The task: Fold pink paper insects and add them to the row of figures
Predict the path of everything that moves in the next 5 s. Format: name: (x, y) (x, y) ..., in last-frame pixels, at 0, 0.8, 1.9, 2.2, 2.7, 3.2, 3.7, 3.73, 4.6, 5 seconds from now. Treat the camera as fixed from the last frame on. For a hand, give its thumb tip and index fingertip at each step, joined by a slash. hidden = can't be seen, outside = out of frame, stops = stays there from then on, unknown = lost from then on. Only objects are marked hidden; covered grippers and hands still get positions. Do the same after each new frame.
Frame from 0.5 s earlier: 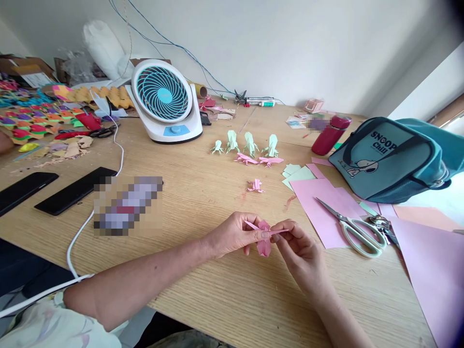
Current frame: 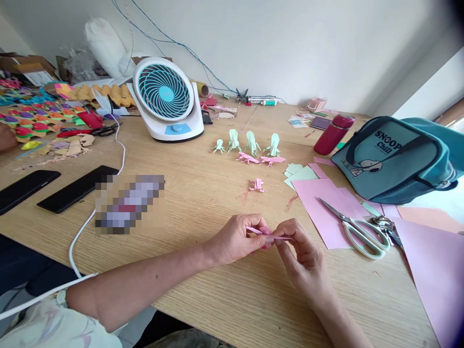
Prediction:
left hand: (279, 240)/(266, 241) (280, 238)/(275, 240) (272, 239)/(275, 243) (272, 240)/(275, 244) (277, 245)/(275, 244) (276, 244)/(273, 242) (276, 245)/(274, 245) stops
right hand: (278, 237)/(275, 244) (279, 239)/(277, 242) (274, 236)/(276, 248) (274, 235)/(277, 250) (277, 238)/(277, 251) (276, 238)/(275, 249) (274, 239)/(275, 250) (275, 240)/(276, 250) (276, 244)/(275, 255) (274, 244)/(279, 251)

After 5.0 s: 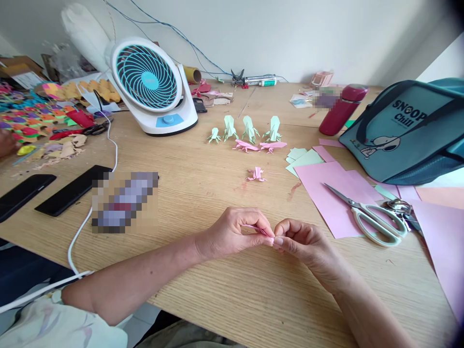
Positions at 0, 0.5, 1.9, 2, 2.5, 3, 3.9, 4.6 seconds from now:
right hand: (272, 239)/(279, 245) (272, 240)/(276, 241) (270, 238)/(275, 241) (271, 235)/(276, 240) (271, 236)/(275, 236) (271, 237)/(275, 235) stops

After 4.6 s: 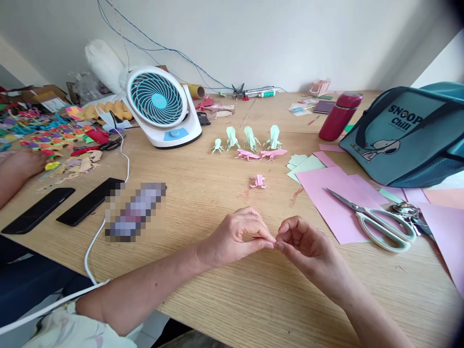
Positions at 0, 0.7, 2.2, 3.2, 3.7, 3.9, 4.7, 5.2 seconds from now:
left hand: (277, 247)/(278, 247) (276, 243)/(274, 243) (272, 240)/(271, 239) (272, 238)/(267, 243) (271, 235)/(266, 240) stops
right hand: (277, 241)/(279, 238) (280, 243)/(277, 249) (274, 239)/(277, 248) (272, 237)/(277, 250) (273, 236)/(276, 247) stops

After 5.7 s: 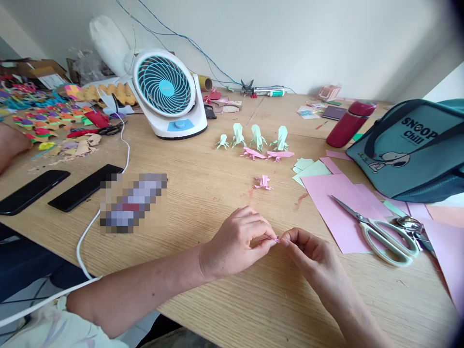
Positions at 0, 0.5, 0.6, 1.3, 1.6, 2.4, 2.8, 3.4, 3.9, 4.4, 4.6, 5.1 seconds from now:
partly folded pink paper insect: (274, 242) (270, 252) (271, 252) (270, 249) (271, 250) (268, 248) (266, 245) (270, 251) (264, 249) (273, 239) (283, 235) (281, 237)
left hand: (276, 238)/(275, 243) (271, 238)/(273, 244) (271, 238)/(273, 244) (280, 243)/(279, 246) (281, 245)/(277, 245) (276, 245)/(271, 251) (266, 242)/(266, 247) (280, 240)/(269, 243) (278, 231)/(272, 244) (271, 217)/(279, 230) (280, 249)/(286, 228) (280, 235)/(278, 234)
right hand: (277, 240)/(282, 249) (286, 244)/(282, 250) (287, 244)/(281, 250) (287, 246)/(278, 249) (288, 244)/(280, 250) (286, 240)/(283, 247) (279, 247)/(280, 253) (273, 247)/(273, 257) (262, 251)/(264, 254) (279, 239)/(276, 242) (286, 238)/(284, 235) (284, 238)/(283, 238)

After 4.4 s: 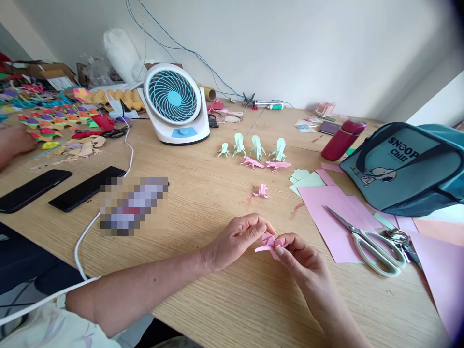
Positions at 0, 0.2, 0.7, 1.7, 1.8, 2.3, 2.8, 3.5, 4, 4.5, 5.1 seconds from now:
partly folded pink paper insect: (270, 246) (280, 242) (278, 243) (282, 246) (287, 247) (280, 256) (262, 229) (264, 235) (260, 230) (275, 236) (275, 239)
left hand: (269, 224)/(276, 237) (277, 253)/(283, 235) (278, 242)/(275, 241) (274, 235)/(278, 243) (267, 225)/(282, 236) (283, 258)/(286, 258) (269, 225)/(261, 234) (274, 231)/(259, 238) (272, 227)/(259, 234) (282, 247)/(270, 229) (279, 242)/(262, 241)
right hand: (277, 246)/(273, 248) (283, 245)/(281, 242) (281, 244)/(280, 245) (281, 244)/(281, 257) (285, 244)/(283, 260) (277, 259)/(273, 272) (271, 246)/(259, 252) (255, 252)/(254, 261) (261, 249)/(261, 259) (271, 245)/(270, 245) (273, 243)/(272, 246)

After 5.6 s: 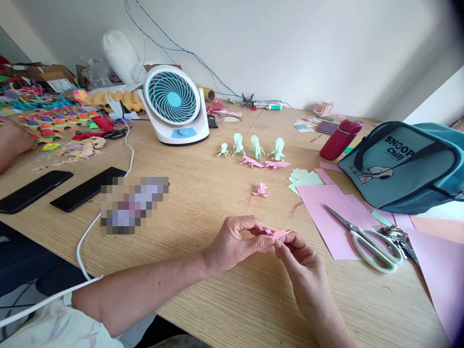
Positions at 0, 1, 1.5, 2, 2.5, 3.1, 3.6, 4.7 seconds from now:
partly folded pink paper insect: (277, 237) (274, 238) (272, 238) (274, 235) (271, 235) (264, 239) (267, 244) (272, 241)
left hand: (276, 239)/(274, 239) (270, 237)/(273, 243) (270, 235)/(273, 243) (279, 244)/(274, 238) (277, 240)/(275, 241) (276, 233)/(274, 244) (282, 246)/(273, 249) (281, 245)/(277, 255)
right hand: (275, 240)/(273, 247) (277, 237)/(273, 243) (272, 240)/(272, 246) (271, 240)/(272, 247) (272, 241)/(273, 247) (279, 238)/(276, 234) (280, 243)/(279, 246) (281, 244)/(279, 253)

